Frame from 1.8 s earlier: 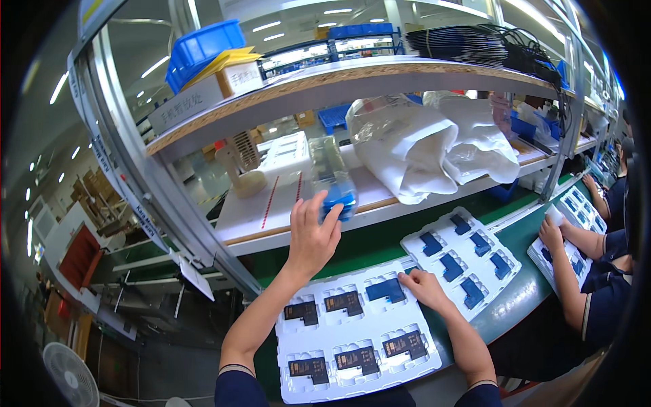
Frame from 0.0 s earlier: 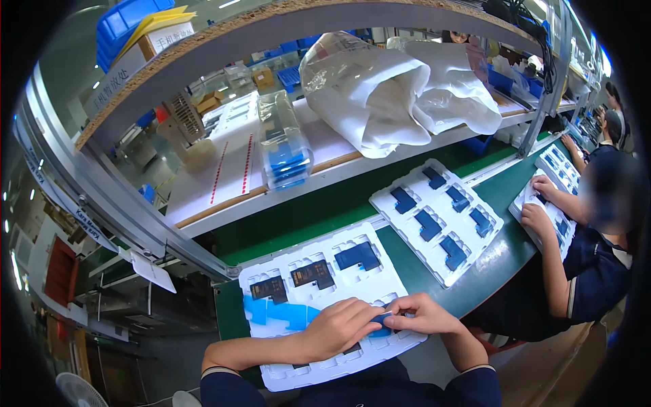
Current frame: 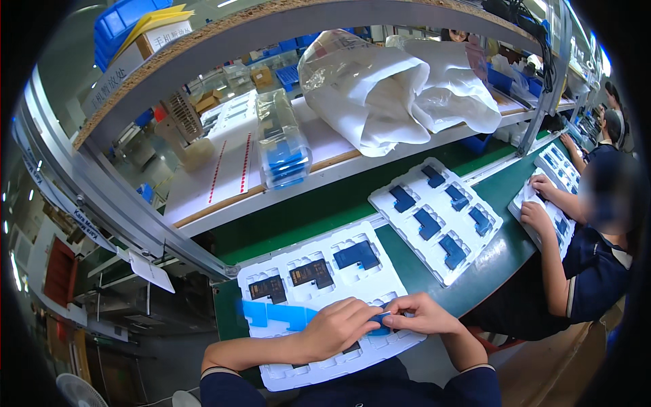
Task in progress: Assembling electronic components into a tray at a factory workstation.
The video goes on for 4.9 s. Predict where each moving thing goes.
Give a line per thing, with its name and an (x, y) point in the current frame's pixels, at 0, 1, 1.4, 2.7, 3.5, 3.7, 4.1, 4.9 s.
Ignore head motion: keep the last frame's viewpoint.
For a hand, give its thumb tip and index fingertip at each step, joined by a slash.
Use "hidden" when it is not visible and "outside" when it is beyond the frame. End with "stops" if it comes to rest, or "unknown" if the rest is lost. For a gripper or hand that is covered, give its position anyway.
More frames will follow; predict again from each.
clear backing strip for blue films: (288, 316) (290, 323) (281, 327) (273, 333) (273, 334) (273, 335) (273, 335) (299, 315)
blue protective film: hidden (370, 334) (355, 351) (385, 317) (385, 318) (383, 317) (382, 318) (386, 321)
left hand: (375, 328)/(377, 313) (368, 328)/(366, 319) (355, 322)/(358, 327) (338, 348)/(357, 328) (349, 345)/(361, 327) (348, 347)/(364, 327) (349, 346)/(365, 328) (309, 311)/(311, 300)
right hand: (386, 326)/(384, 324) (380, 333)/(378, 325) (380, 360)/(372, 358) (399, 307)/(403, 310) (398, 308)/(402, 309) (398, 309)/(401, 309) (401, 304)/(410, 302) (327, 294)/(325, 294)

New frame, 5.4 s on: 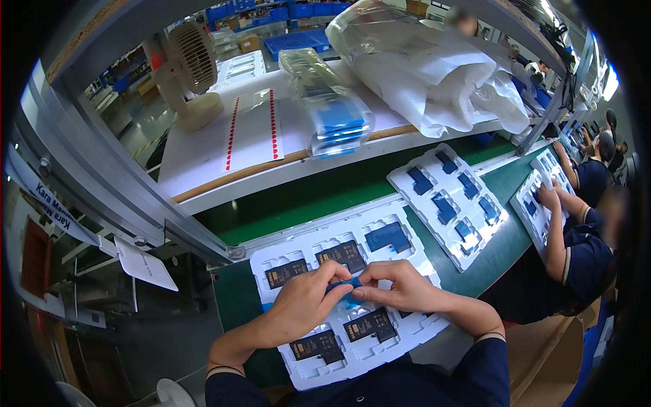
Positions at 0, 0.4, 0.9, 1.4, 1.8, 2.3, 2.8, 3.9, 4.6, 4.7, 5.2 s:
clear backing strip for blue films: (331, 293) (318, 290) (318, 311) (321, 305) (321, 305) (323, 305) (330, 306) (328, 272) (318, 290) (308, 292) (331, 364)
blue protective film: (351, 290) (354, 270) (341, 255) (343, 257) (343, 257) (343, 258) (339, 257) hidden (341, 256) stops
blue protective film: hidden hidden hidden hidden hidden hidden hidden hidden (338, 282) (337, 280) (412, 297)
left hand: (349, 290)/(342, 275) (335, 275)/(318, 267) (317, 287)/(312, 282) (310, 282)/(310, 266) (310, 281)/(311, 266) (313, 281)/(312, 266) (314, 286)/(321, 265) (285, 246)/(286, 233) (330, 290)/(319, 279) (322, 289)/(309, 278) (327, 363)/(320, 352)
right hand: (359, 297)/(357, 288) (379, 258)/(381, 260) (357, 248)/(361, 254) (358, 251)/(363, 259) (357, 251)/(362, 258) (357, 252)/(362, 259) (356, 252)/(362, 256) (337, 285)/(345, 280) (351, 289)/(348, 282) (358, 278)/(356, 273) (428, 288)/(425, 290)

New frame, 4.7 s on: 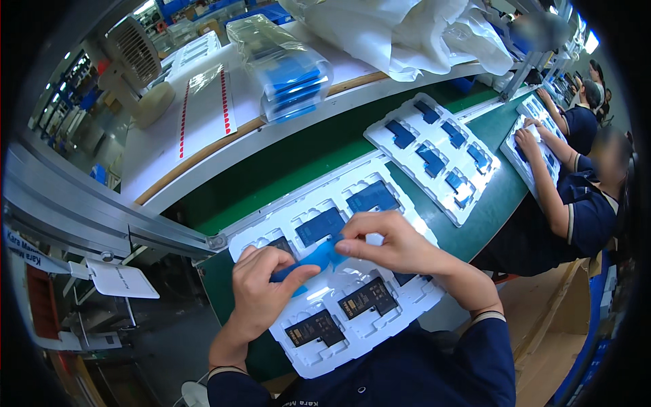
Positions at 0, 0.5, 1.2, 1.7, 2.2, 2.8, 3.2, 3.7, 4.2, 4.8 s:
clear backing strip for blue films: (292, 275) (329, 351) (340, 356) (340, 356) (346, 352) (357, 343) (350, 310) (323, 291) hidden hidden
blue protective film: (319, 258) (409, 264) (368, 297) (368, 298) (365, 298) stops
blue protective film: hidden hidden hidden hidden hidden hidden (360, 309) (331, 289) (284, 252) (276, 256)
left hand: (307, 269)/(290, 260) (324, 350)/(314, 339) (330, 353)/(339, 331) (330, 354)/(337, 333) (335, 349)/(330, 336) (342, 344)/(335, 333) (348, 321)/(355, 301) (318, 295)/(300, 290) (252, 285)/(250, 275) (256, 284)/(255, 271)
right hand: (343, 252)/(341, 247) (423, 254)/(421, 255) (384, 292)/(386, 295) (383, 294)/(387, 295) (381, 295)/(386, 295) (388, 294)/(396, 285) (368, 320)/(374, 314) (346, 288)/(349, 285) (301, 243)/(308, 251) (289, 248)/(297, 253)

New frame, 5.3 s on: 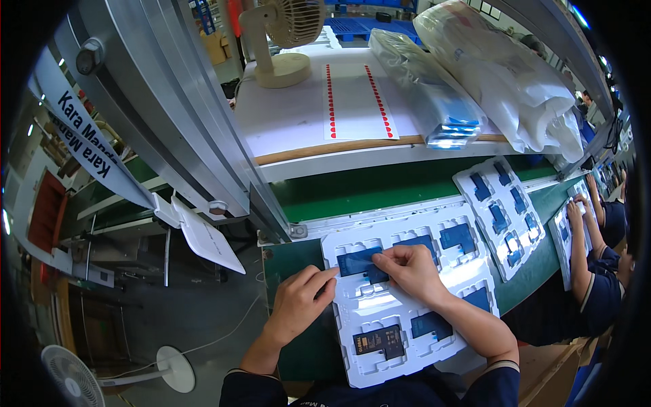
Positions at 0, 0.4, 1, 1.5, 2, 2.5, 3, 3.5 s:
left hand: (331, 282)/(335, 272) (328, 285)/(340, 270) (321, 283)/(330, 267) (221, 385)/(232, 385) outside (220, 363)/(211, 362) (418, 111)/(421, 95) (456, 117)/(459, 108)
right hand: (376, 258)/(378, 266) (375, 259)/(378, 265) (405, 233)/(415, 238) (482, 114)/(471, 102) (474, 114)/(465, 115) (448, 103)/(456, 119) (434, 102)/(444, 112) (446, 104)/(445, 113)

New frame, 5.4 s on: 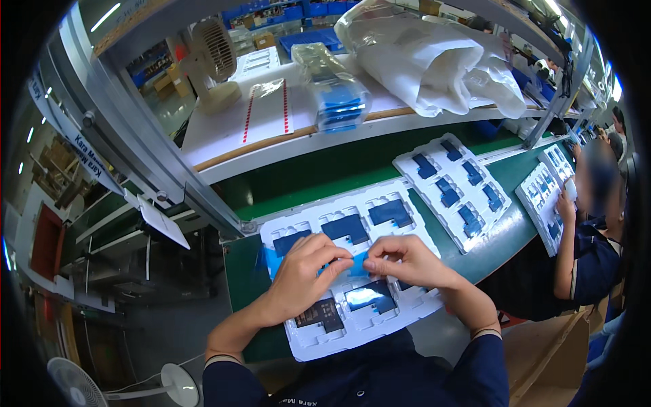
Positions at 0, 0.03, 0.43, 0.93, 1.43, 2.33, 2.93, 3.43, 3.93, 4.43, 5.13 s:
clear backing strip for blue films: (305, 264) (304, 264) (271, 270) (256, 293) (241, 315) (239, 315) (240, 314) (242, 316) (245, 314) (241, 319) (242, 322)
blue protective film: (356, 265) (355, 263) (346, 279) (324, 327) (338, 322) (322, 313) stops
left hand: (345, 267)/(345, 258) (343, 265)/(341, 257) (337, 282)/(333, 277) (315, 323)/(314, 318) (236, 298)/(240, 302) (288, 331)/(292, 319) (288, 331)/(292, 320) (293, 334)/(300, 318) (290, 331)/(299, 320) (288, 331)/(295, 322) (288, 330)/(289, 310)
right hand: (368, 267)/(366, 268) (366, 264)/(364, 264) (356, 286)/(359, 277) (342, 326)/(338, 318) (359, 313)/(362, 315) (335, 307)/(340, 307) (334, 308)/(339, 309) (333, 309)/(337, 309) (351, 301)/(361, 299) (429, 256)/(439, 264) (429, 254)/(438, 260)

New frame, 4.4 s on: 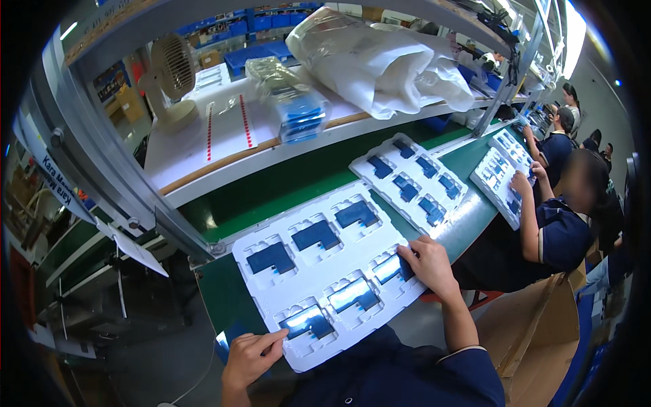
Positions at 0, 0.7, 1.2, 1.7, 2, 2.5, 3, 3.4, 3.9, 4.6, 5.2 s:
white plastic tray of batteries: (331, 268) (333, 266) (330, 261) (391, 182) (414, 176) stops
blue protective film: (393, 269) (396, 266) (397, 260) (430, 211) (430, 204) (428, 213) (435, 208) stops
blue protective film: (315, 236) (315, 236) (309, 229) (397, 159) (405, 145) stops
blue protective film: (353, 296) (353, 294) (349, 291) (387, 200) (402, 182) (402, 190) (409, 187) stops
blue protective film: (270, 258) (270, 258) (263, 254) (363, 151) (376, 162) (376, 168) (383, 165) stops
clear backing strip for blue films: (230, 341) (231, 344) (254, 334) (282, 320) (303, 309) (342, 241) (359, 227) (367, 241) (355, 241) (352, 254) (343, 265)
blue protective film: (306, 324) (304, 322) (295, 321) (347, 188) hidden hidden hidden hidden hidden hidden hidden
blue protective film: hidden hidden hidden hidden hidden hidden hidden hidden (369, 237) (372, 214) (355, 222)
left hand: (280, 344)/(285, 334) (279, 343)/(276, 324) (254, 329)/(255, 317) (271, 298)/(267, 316) (327, 269)/(310, 277) (360, 199)/(355, 208) (362, 209)/(357, 209) (381, 236)/(383, 225) (366, 237)/(359, 229) (349, 229)/(338, 227) (316, 262)/(326, 230)
right hand: (402, 249)/(412, 255) (401, 247)/(410, 251) (398, 231)/(384, 231) (447, 198)/(437, 194) (447, 200)/(440, 200) (439, 219)/(447, 233) (382, 197)/(378, 209) (369, 231)/(368, 238) (374, 237)/(371, 240) (385, 202)/(383, 208) (365, 211)/(367, 216)

